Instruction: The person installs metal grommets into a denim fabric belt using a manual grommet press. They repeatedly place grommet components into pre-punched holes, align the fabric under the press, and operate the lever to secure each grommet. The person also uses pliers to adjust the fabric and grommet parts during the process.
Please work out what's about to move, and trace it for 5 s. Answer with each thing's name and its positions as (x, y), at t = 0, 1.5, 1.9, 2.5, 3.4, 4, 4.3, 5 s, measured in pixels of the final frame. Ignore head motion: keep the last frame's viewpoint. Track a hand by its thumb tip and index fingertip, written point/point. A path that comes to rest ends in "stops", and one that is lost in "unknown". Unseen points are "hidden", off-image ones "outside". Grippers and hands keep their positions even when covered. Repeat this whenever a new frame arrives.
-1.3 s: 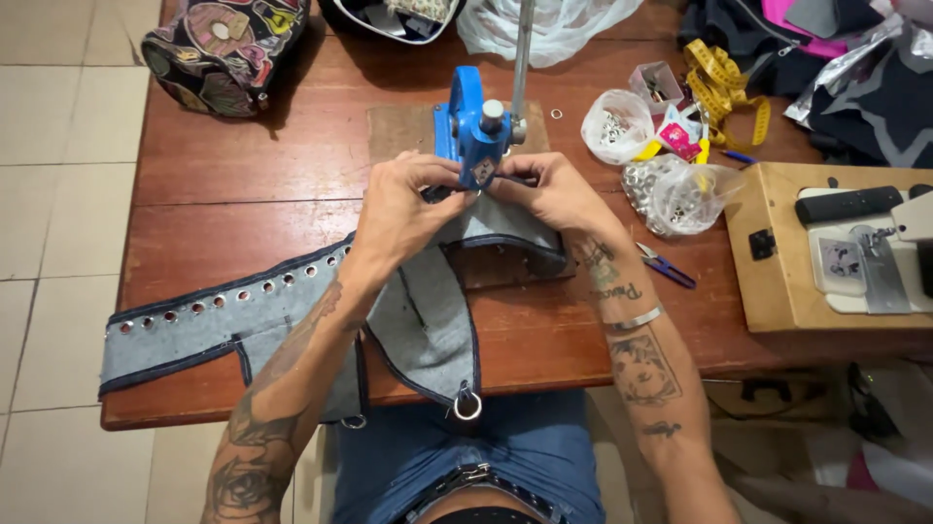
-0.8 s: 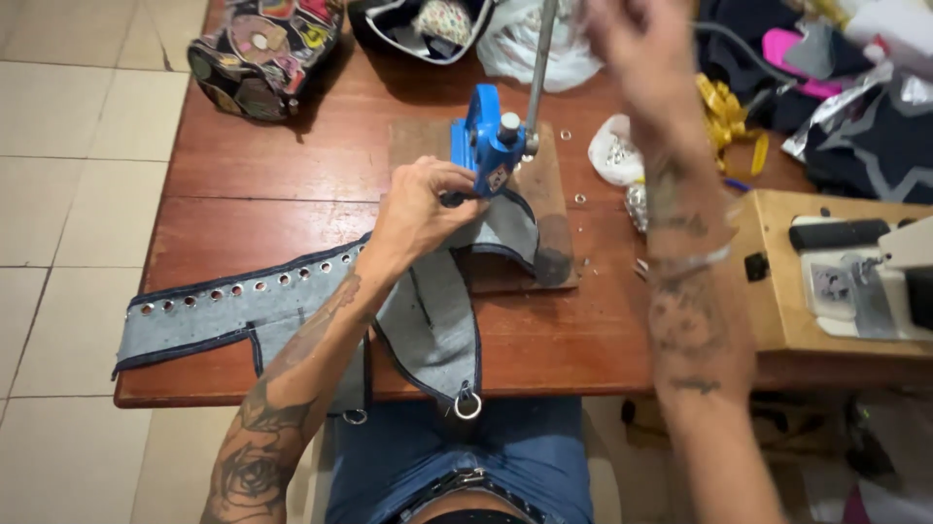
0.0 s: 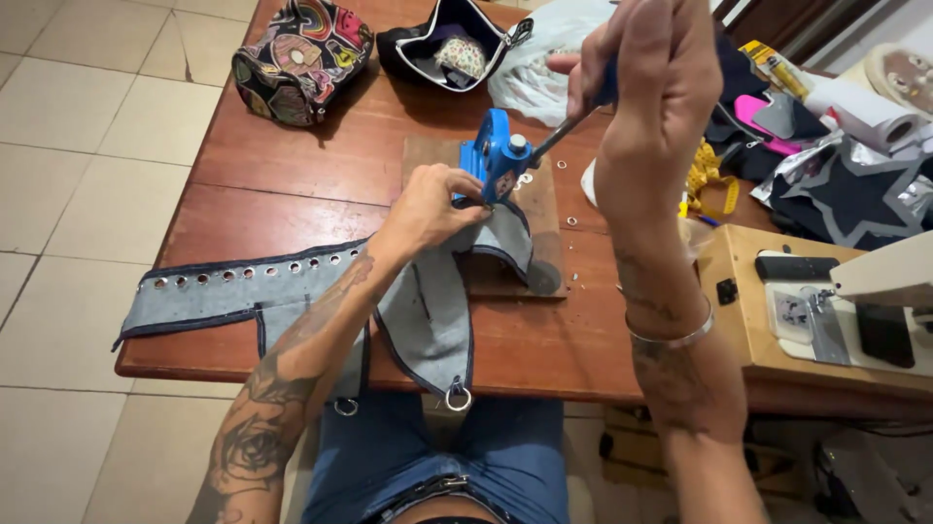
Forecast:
denim belt with grommets: (328, 291) (308, 300) (308, 300) (308, 300) (373, 280) (316, 339) (330, 360) (325, 362)
grommet press lever with blue grip: (577, 116) (524, 171) hidden hidden (543, 131) stops
left hand: (485, 212)/(488, 199) (496, 92)/(491, 131) (498, 94)/(496, 136) (521, 142)/(516, 169) (470, 205)/(466, 210) (485, 335)/(494, 311) (489, 336)/(484, 304) (481, 323)/(476, 304)
right hand: (654, 10)/(607, 55) (542, 256)/(543, 293) unknown

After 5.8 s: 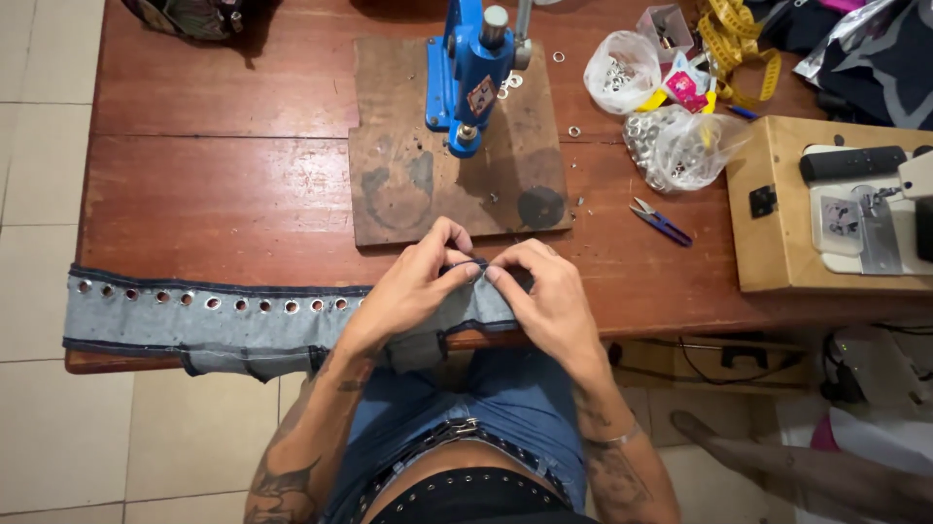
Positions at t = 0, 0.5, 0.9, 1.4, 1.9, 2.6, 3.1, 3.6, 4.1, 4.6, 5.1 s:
denim belt with grommets: (306, 326) (308, 333) (306, 341) (348, 337) (363, 326) (342, 301) (349, 311) (332, 306) (343, 317) (338, 321) (327, 320)
purple thread snips: (662, 224) (662, 224) (662, 224) (662, 224) (662, 224) (662, 224) (662, 224) (662, 224) (649, 221) (662, 243) (617, 267)
left hand: (472, 274)/(469, 253) (473, 277)/(464, 249) (482, 302)/(470, 260) (450, 307)/(442, 295) (407, 301)/(384, 276) (204, 227)/(186, 243) (140, 223)/(127, 235) (473, 283)/(480, 254) (516, 297)/(518, 271) (524, 283)/(526, 265) (528, 285)/(529, 249)
right hand: (490, 268)/(494, 266) (553, 243)/(555, 268) (495, 292)/(499, 275) (522, 252)/(548, 278) (517, 260)/(546, 264) (533, 256)/(571, 262) (551, 251)/(579, 244) (561, 300)/(571, 263) (641, 238)/(653, 218) (652, 240)/(668, 233) (585, 273)/(598, 244)

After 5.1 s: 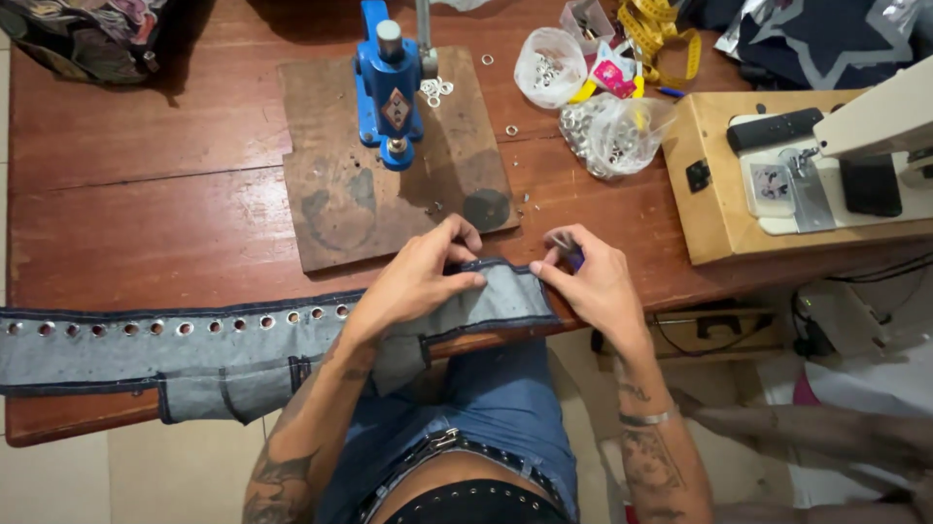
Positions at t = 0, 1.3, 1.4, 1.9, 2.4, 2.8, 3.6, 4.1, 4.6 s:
purple thread snips: (570, 253) (520, 290) (518, 290) (517, 290) (516, 287) (541, 292) (520, 283) (511, 282) (539, 292)
right hand: (540, 264)/(550, 234) (506, 297)/(525, 295) (507, 297)/(525, 296) (506, 295)/(525, 301) (509, 294)/(527, 305) (524, 299)/(536, 286) (518, 295)/(527, 281) (516, 290)/(519, 278) (526, 303)/(535, 287)

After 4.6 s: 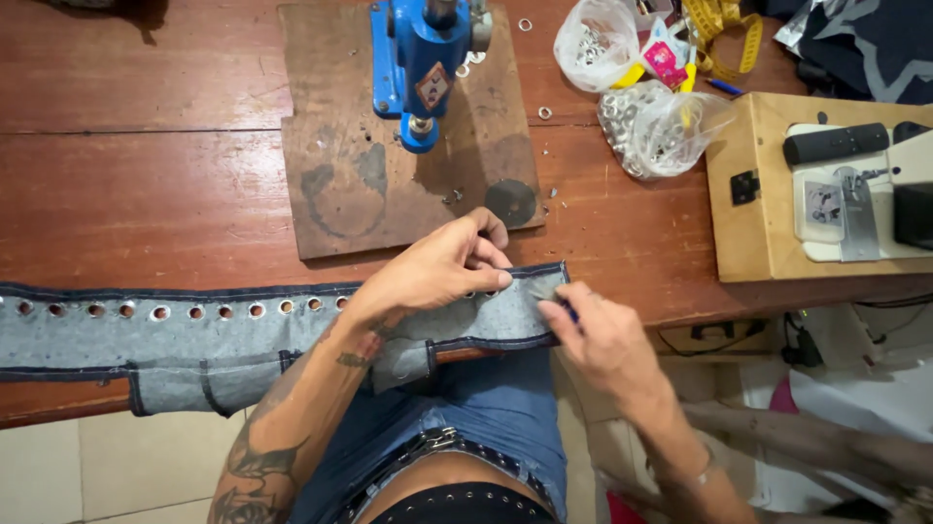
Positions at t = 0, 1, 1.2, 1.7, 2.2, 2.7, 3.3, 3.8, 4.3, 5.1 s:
purple thread snips: (557, 303) (539, 301) (546, 302) (562, 301) (533, 292) (530, 291) (528, 288) (527, 290) (522, 289) (534, 299)
right hand: (542, 313)/(552, 296) (529, 303)/(543, 311) (531, 299)/(542, 315) (543, 303)/(553, 294) (531, 300)/(533, 288) (527, 303)/(530, 289) (524, 298)/(527, 291) (524, 301)/(530, 288) (524, 300)/(528, 292) (536, 308)/(546, 304)

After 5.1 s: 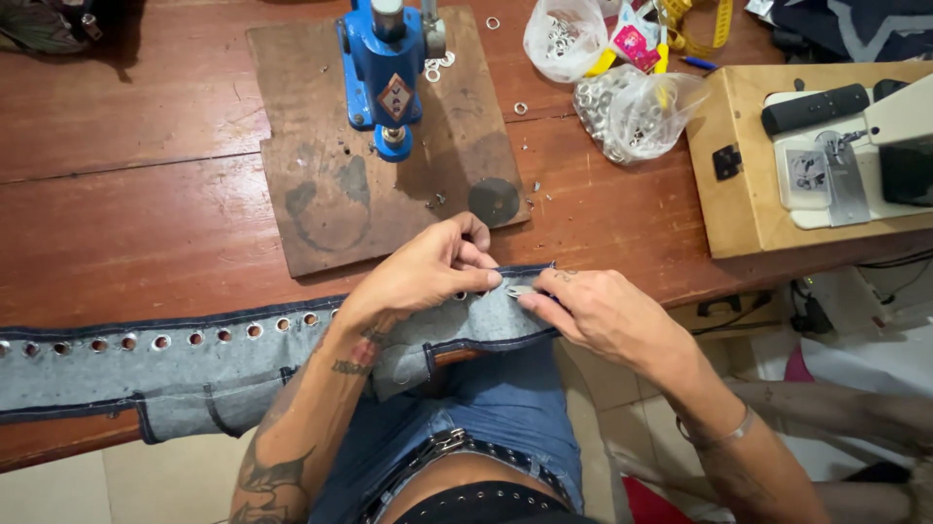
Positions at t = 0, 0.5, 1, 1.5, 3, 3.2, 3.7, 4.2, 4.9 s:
purple thread snips: (526, 293) (524, 294) (527, 288) (521, 288) (525, 289) (523, 288) (520, 287) (614, 218) (639, 201)
right hand: (528, 302)/(539, 296) (523, 298)/(535, 298) (527, 301)/(535, 288) (524, 298)/(528, 288) (530, 303)/(533, 284) (526, 300)/(530, 284) (526, 298)/(527, 285) (603, 226)/(623, 210) (632, 115)/(627, 98)

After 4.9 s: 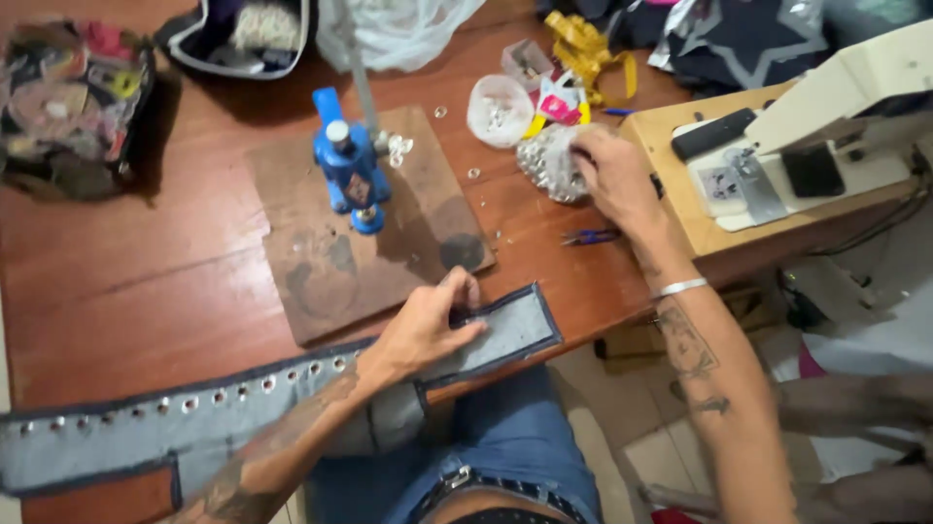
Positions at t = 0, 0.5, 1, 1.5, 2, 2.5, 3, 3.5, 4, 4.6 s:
denim belt with grommets: (284, 412) (274, 394) (277, 393) (274, 396) (276, 389) (296, 386) (315, 379) (324, 368) (329, 361) (335, 359)
small metal grommet: hidden hidden hidden hidden hidden hidden (589, 218) (416, 218) hidden hidden
left hand: (481, 333)/(473, 301) (478, 330)/(472, 302) (475, 330)/(468, 305) (473, 327)/(466, 302) (475, 324)/(468, 300) (477, 325)/(467, 303) (477, 323)/(463, 307) (477, 328)/(471, 309) (478, 332)/(463, 323) (480, 327)/(467, 318)
right hand: (570, 162)/(562, 149) (576, 177)/(574, 171) (572, 156)/(571, 154) (565, 177)/(568, 161) (579, 159)/(569, 147) (581, 186)/(571, 168) (586, 219)/(593, 196) (418, 233)/(418, 220) (373, 214)/(365, 194) (528, 165)/(521, 162)

